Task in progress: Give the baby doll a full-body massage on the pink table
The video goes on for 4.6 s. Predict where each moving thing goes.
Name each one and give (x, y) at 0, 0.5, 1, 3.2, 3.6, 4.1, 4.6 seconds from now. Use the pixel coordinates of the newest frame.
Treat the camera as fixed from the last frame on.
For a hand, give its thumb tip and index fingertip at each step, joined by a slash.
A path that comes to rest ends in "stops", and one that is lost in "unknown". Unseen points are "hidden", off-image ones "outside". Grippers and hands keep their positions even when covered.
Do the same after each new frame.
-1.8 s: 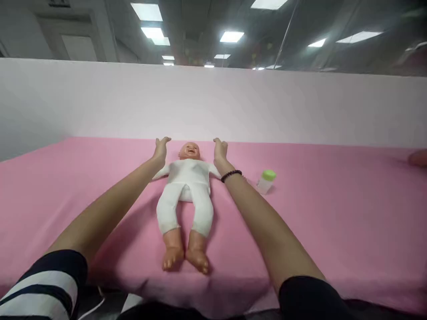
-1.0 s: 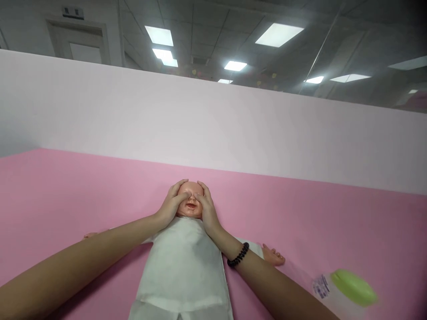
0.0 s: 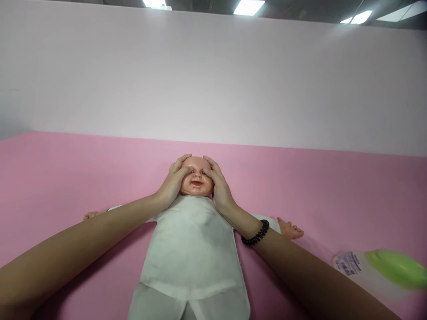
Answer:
left hand: (191, 168)/(191, 156) (190, 167)/(191, 156) (193, 168)/(192, 155) (194, 177)/(191, 155) (188, 194)/(188, 154) (189, 197)/(190, 156) (193, 199)/(190, 155)
right hand: (205, 168)/(202, 157) (205, 169)/(203, 157) (204, 169)/(203, 157) (198, 179)/(202, 154) (199, 194)/(203, 154) stops

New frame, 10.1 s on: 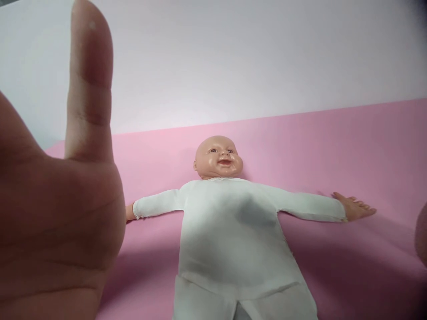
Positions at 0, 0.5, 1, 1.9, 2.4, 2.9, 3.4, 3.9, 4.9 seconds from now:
baby doll in white suit: (231, 242) (231, 242) (231, 242) (226, 232) (220, 209) (216, 206) (216, 206) (216, 206) (217, 209)

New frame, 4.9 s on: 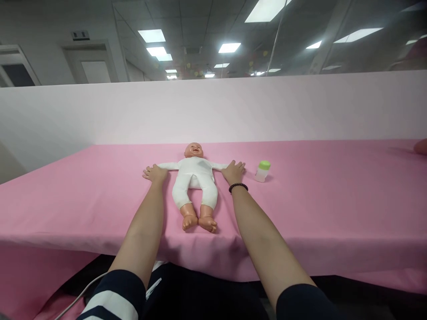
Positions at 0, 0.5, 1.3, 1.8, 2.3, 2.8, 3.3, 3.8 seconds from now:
small clear bottle with green lid: (263, 171) (263, 171) (263, 171) (263, 171) (263, 171) (263, 171) (252, 165) (215, 168)
left hand: (164, 169)/(156, 166) (164, 163)/(149, 157) (182, 164)/(182, 152) (181, 165)/(185, 155) (158, 163)/(152, 159) (160, 164)/(148, 160) (163, 149)/(160, 144) (188, 148)/(202, 153)
right hand: (220, 167)/(233, 163) (229, 161)/(235, 154) (211, 163)/(207, 153) (207, 167)/(202, 160) (231, 158)/(241, 157) (236, 158)/(242, 144) (247, 159)/(251, 161) (214, 151)/(213, 153)

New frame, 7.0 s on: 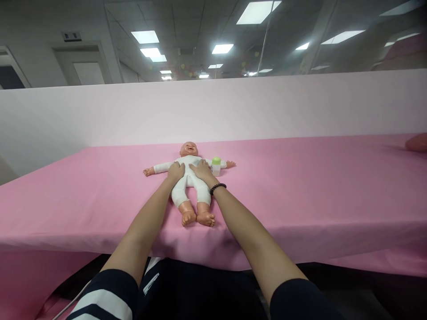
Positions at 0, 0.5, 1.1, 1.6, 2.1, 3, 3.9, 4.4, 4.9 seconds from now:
right hand: (190, 164)/(200, 160) (193, 164)/(191, 168) (191, 164)/(198, 158) (191, 165)/(187, 165) (192, 164)/(199, 158) (189, 166)/(188, 160) (190, 166)/(186, 162) (191, 164)/(195, 164) (190, 165)/(186, 162)

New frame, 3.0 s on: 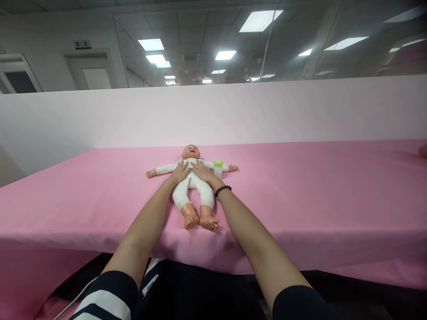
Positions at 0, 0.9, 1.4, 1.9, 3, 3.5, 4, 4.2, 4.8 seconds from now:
small clear bottle with green lid: (218, 169) (218, 169) (218, 169) (218, 169) (218, 169) (218, 169) (218, 169) (218, 169) (234, 168)
right hand: (191, 168)/(190, 162) (192, 168)/(188, 164) (193, 166)/(197, 166) (192, 167)/(188, 165) (193, 168)/(189, 167) (192, 167)/(198, 162) (196, 166)/(196, 168) (198, 165)/(199, 163) (218, 162)/(217, 164)

